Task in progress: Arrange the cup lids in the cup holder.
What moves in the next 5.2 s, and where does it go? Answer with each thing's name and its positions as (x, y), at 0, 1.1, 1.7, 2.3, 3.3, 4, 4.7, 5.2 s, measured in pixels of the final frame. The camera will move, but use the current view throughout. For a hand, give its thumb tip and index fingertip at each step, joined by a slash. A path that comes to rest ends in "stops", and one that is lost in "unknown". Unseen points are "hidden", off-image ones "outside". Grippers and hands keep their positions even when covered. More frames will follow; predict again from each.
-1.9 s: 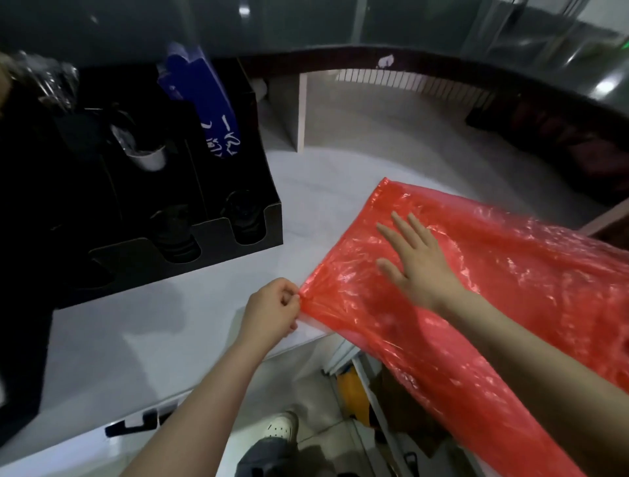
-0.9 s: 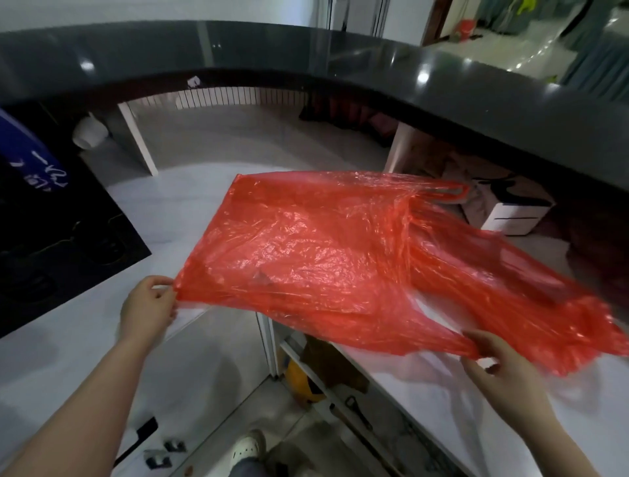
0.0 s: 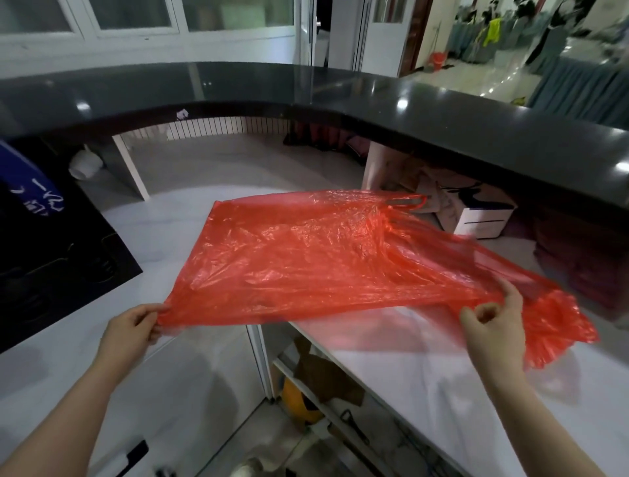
red plastic bag: (305, 256) (298, 261) (286, 261) (258, 270) (262, 264) (251, 256) (258, 256) (255, 244)
left hand: (151, 317)/(167, 311) (153, 328)/(156, 324) (159, 315)/(157, 276) (157, 299)/(159, 297) (151, 301)/(153, 301) (233, 254)/(225, 224) (216, 259)/(206, 237) (203, 275)/(184, 254)
right hand: (468, 312)/(493, 281) (373, 327)/(359, 317) (389, 261)/(382, 263) (360, 306)/(359, 291) (337, 259)/(359, 249) (273, 255)/(276, 226) (303, 238)/(315, 221) (241, 306)/(244, 270)

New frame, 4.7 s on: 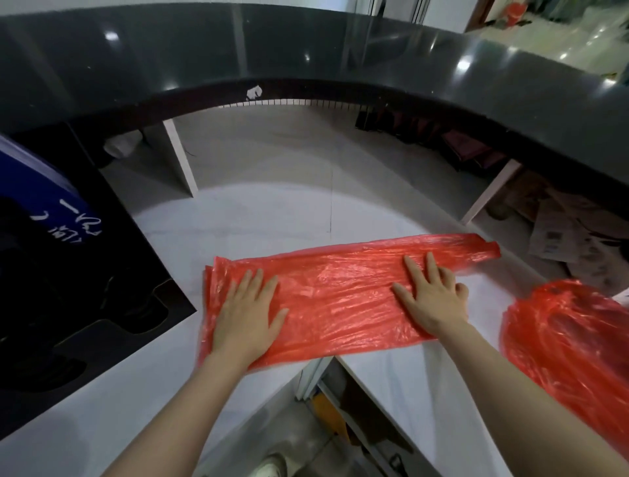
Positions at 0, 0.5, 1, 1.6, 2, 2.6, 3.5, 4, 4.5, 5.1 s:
red plastic bag: (336, 300) (338, 289) (333, 309) (330, 314) (326, 310) (340, 306) (328, 312) (326, 313) (323, 326) (320, 327)
left hand: (287, 304)/(273, 268) (272, 326)/(247, 290) (254, 372)/(249, 350) (231, 369)/(227, 377) (231, 375)/(260, 351) (288, 338)/(300, 306) (277, 322)/(279, 306) (310, 313)/(297, 278) (252, 406)/(297, 371) (279, 433)/(299, 383)
right hand: (395, 282)/(407, 255) (319, 375)/(321, 323) (330, 387)/(323, 340) (340, 378)/(342, 328) (352, 363)/(343, 327) (380, 353)/(367, 323) (381, 357)/(370, 336) (389, 352)/(367, 331) (387, 373)/(379, 350) (379, 406)/(373, 396)

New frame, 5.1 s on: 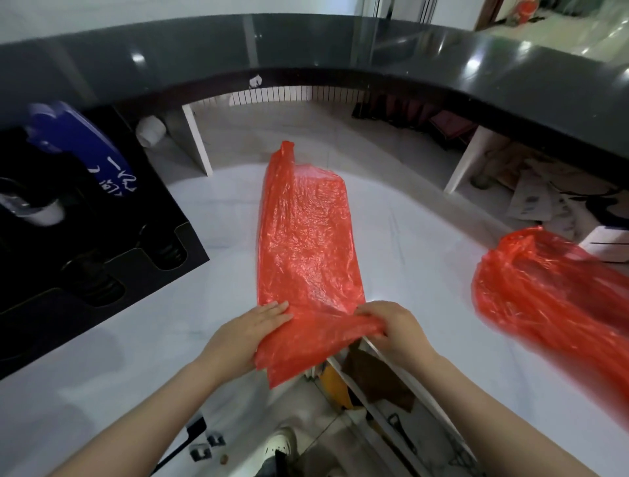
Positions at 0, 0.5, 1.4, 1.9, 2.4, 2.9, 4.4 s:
red plastic bag: (309, 266) (304, 251) (302, 246) (299, 232) (303, 233) (303, 230) (315, 233)
left hand: (276, 352)/(292, 312) (268, 300)/(267, 317) (297, 329)/(299, 275) (270, 284)/(264, 271) (280, 304)/(297, 269) (293, 298)/(290, 261) (288, 251)/(277, 232)
right hand: (357, 326)/(352, 319) (355, 288)/(360, 275) (332, 323)/(330, 276) (358, 270)/(354, 277) (353, 272)/(360, 260) (327, 304)/(334, 265) (366, 252)/(374, 235)

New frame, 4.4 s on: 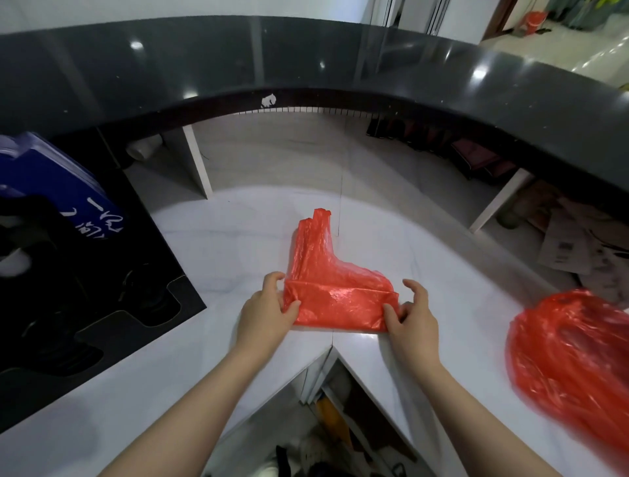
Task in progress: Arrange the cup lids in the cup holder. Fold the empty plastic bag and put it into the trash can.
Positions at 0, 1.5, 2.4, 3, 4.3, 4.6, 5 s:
red plastic bag: (575, 359) (575, 359) (575, 359) (575, 359) (555, 353) (555, 362) (539, 376)
left hand: (298, 301)/(286, 276) (305, 286)/(299, 277) (347, 272)/(351, 223) (459, 352)/(476, 308) outside outside (476, 385)/(476, 385)
right hand: (387, 305)/(397, 285) (388, 282)/(395, 280) (427, 322)/(436, 298) outside outside outside outside

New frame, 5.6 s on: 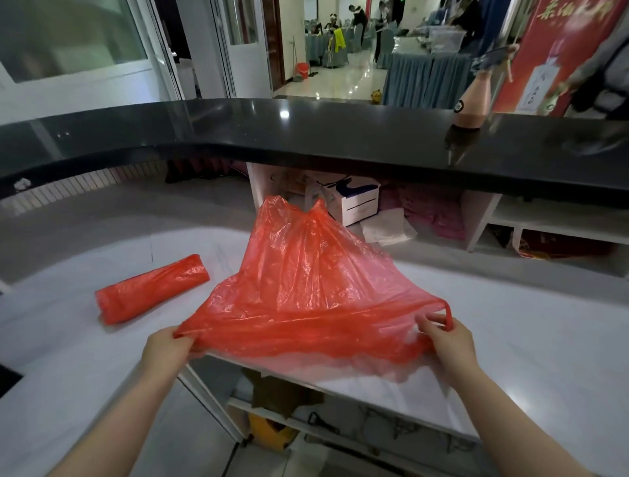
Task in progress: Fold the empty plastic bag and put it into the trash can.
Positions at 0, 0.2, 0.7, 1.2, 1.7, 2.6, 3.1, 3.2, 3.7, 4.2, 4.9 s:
red plastic bag: (310, 295) (308, 299) (308, 303) (323, 302) (316, 304) (316, 304) (320, 296) (318, 296) (312, 298) (319, 305) (313, 315)
left hand: (192, 331)/(198, 334) (187, 329)/(194, 342) (171, 334)/(184, 345) (202, 344)/(192, 331) (218, 332)/(211, 295) (257, 226)/(267, 228) (288, 247)/(292, 239) (284, 245)/(284, 242) (220, 222)/(233, 232) (229, 232)/(232, 237) (223, 256)/(232, 248)
right hand: (418, 317)/(422, 319) (420, 342)/(420, 335) (459, 354)/(449, 355) (465, 347)/(461, 343) (381, 335)/(366, 331) (364, 239)/(370, 235) (360, 222)/(355, 232) (380, 222)/(372, 229) (420, 242)/(422, 237) (404, 247)/(414, 208) (404, 256)/(403, 257)

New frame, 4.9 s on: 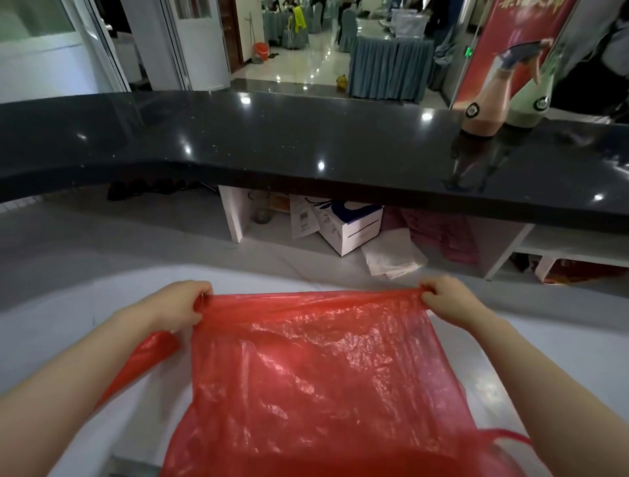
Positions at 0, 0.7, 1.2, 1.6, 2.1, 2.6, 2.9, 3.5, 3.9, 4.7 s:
red plastic bag: (324, 388) (310, 379) (334, 388) (348, 381) (353, 382) (344, 361) (353, 367) (344, 353) (332, 353) (328, 364)
left hand: (196, 315)/(208, 303) (193, 289)/(198, 271) (200, 293)/(202, 286) (209, 287)/(213, 280) (228, 282)/(233, 275) (228, 340)/(231, 350) (231, 359)/(225, 365) (225, 362)/(221, 381) (207, 371)/(202, 384) (194, 393)/(186, 410)
right hand: (427, 299)/(429, 304) (453, 318)/(439, 311) (471, 309)/(458, 297) (462, 301)/(454, 272) (369, 316)/(375, 290) (362, 290)/(372, 273) (379, 279)/(382, 276) (279, 279)/(270, 257) (273, 287)/(271, 255) (251, 293)/(254, 270)

